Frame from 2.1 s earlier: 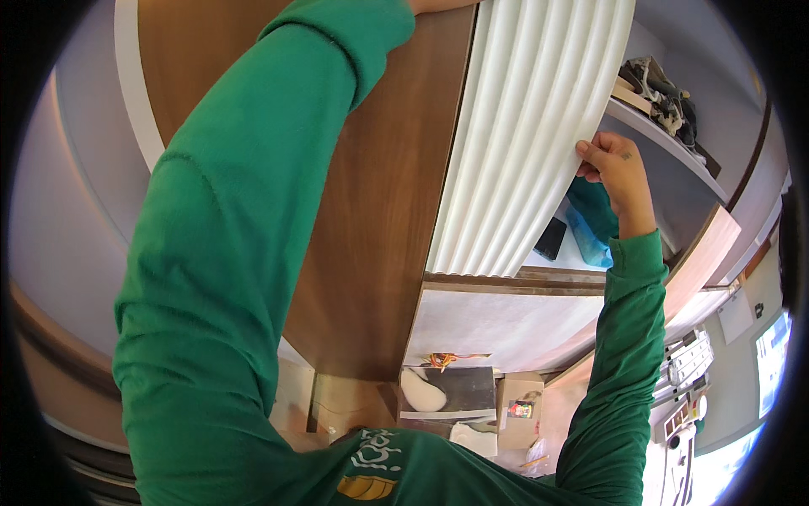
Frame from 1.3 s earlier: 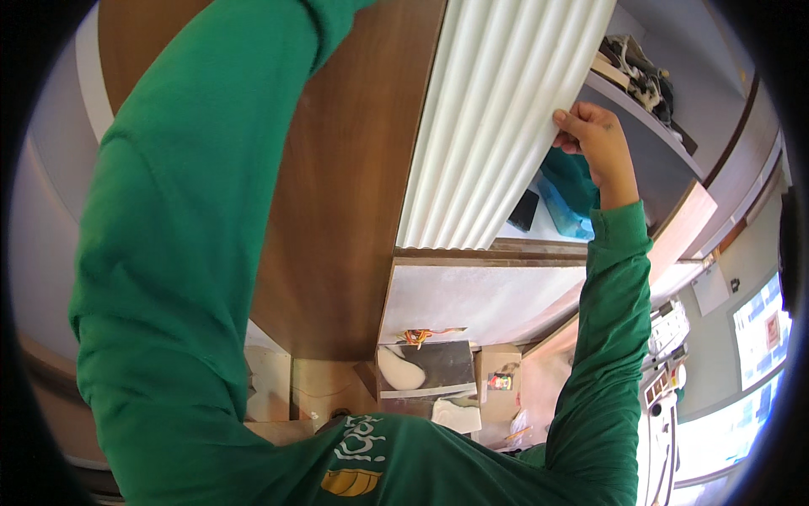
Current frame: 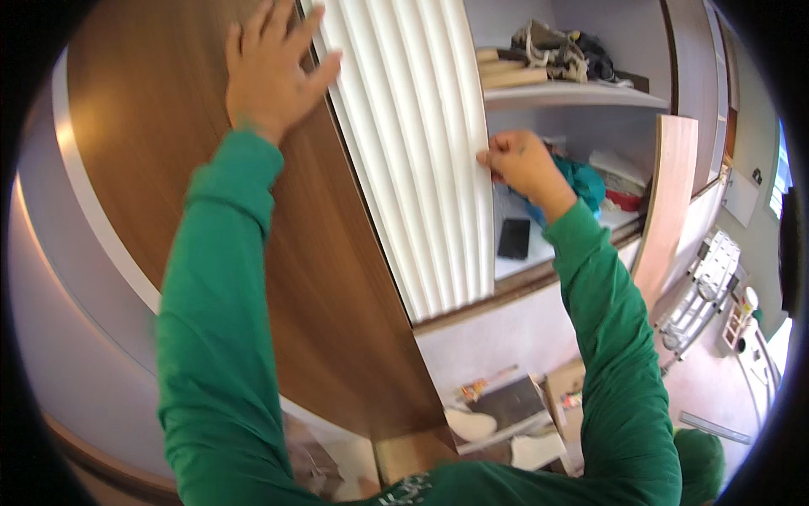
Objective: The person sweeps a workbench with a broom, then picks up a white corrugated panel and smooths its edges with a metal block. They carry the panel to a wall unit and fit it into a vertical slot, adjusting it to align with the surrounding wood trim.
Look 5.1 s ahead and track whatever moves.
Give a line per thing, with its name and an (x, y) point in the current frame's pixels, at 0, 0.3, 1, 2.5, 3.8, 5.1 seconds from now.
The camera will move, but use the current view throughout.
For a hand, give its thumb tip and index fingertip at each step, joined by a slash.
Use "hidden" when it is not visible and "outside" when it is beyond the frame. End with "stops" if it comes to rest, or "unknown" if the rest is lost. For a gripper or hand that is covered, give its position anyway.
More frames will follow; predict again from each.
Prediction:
white corrugated panel: (404, 89) (396, 60) (399, 50) (395, 77) (415, 109) (705, 74)
left hand: (333, 59)/(320, 13) (338, 61)/(325, 17) (340, 59)/(327, 15) (325, 49)/(321, 5) (341, 50)/(333, 2) (312, 38)/outside
right hand: (478, 156)/(486, 166) (479, 162)/(488, 171) (479, 158)/(487, 168) (468, 156)/(475, 155) (477, 154)/(482, 159) (692, 271)/(681, 243)

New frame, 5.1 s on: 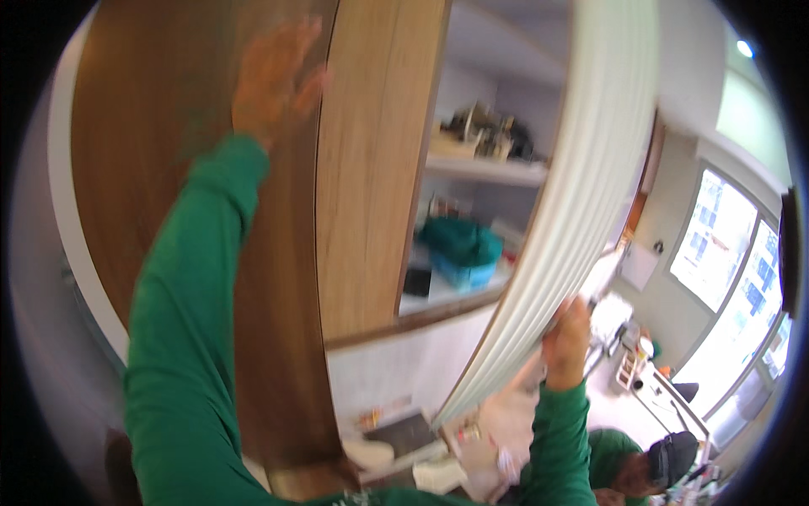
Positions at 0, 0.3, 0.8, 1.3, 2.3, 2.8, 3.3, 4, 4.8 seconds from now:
white corrugated panel: (600, 164) (487, 123) (413, 137) (476, 252) (391, 406) (392, 362) (395, 376) (531, 483) (479, 473)
left hand: (326, 73)/(318, 25) (323, 75)/(315, 33) (208, 169)/(259, 153) (420, 235)/(458, 243) (510, 443)/(524, 456) (514, 452)/(526, 464) (511, 455)/(526, 468) outside/(523, 464) (441, 494)/(443, 464)
right hand: (569, 299)/(560, 282) (514, 346)/(504, 333) (476, 432)/(479, 418) (457, 505)/outside outside outside outside (544, 487)/(519, 500) outside

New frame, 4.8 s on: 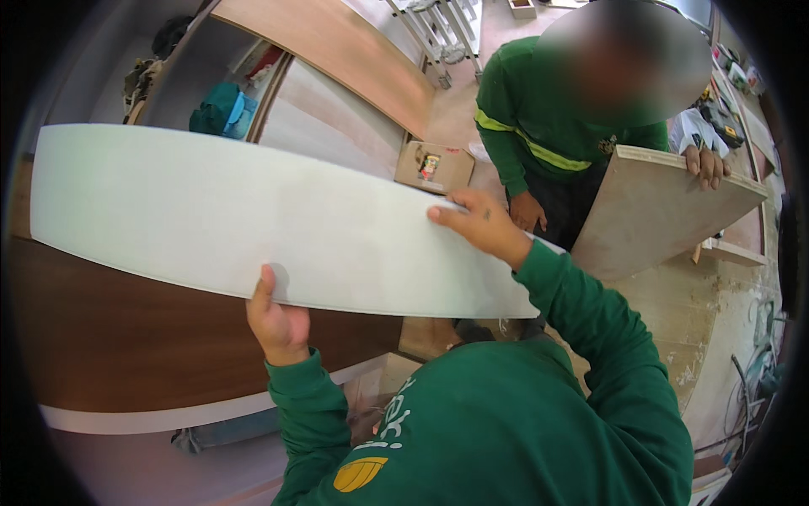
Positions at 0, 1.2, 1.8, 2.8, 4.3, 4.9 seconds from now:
white corrugated panel: (272, 225) (242, 298) (197, 331) (165, 336) (178, 391) (113, 362)
left hand: (261, 269)/(263, 245) (158, 349)/(164, 321) (124, 398)/(127, 373) (83, 407)/(83, 388) unknown
right hand: (432, 212)/(451, 221) (497, 297)/(495, 254) (461, 276)/(454, 247) (515, 285)/(522, 280) (421, 289)/(392, 259) (427, 286)/(406, 262)

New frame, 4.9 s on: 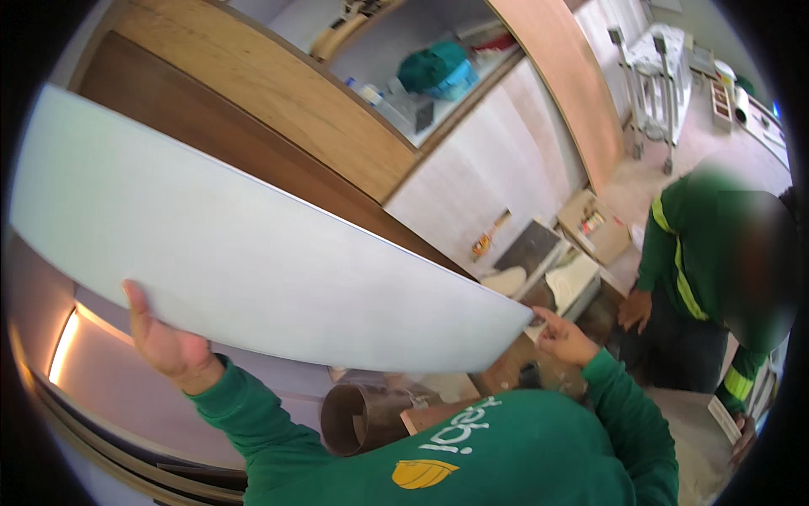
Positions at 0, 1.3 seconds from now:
white corrugated panel: (234, 263) (151, 218)
left hand: (128, 287)/(146, 253) (160, 308)/(162, 262)
right hand: (538, 344)/(534, 311) (525, 360)/(520, 310)

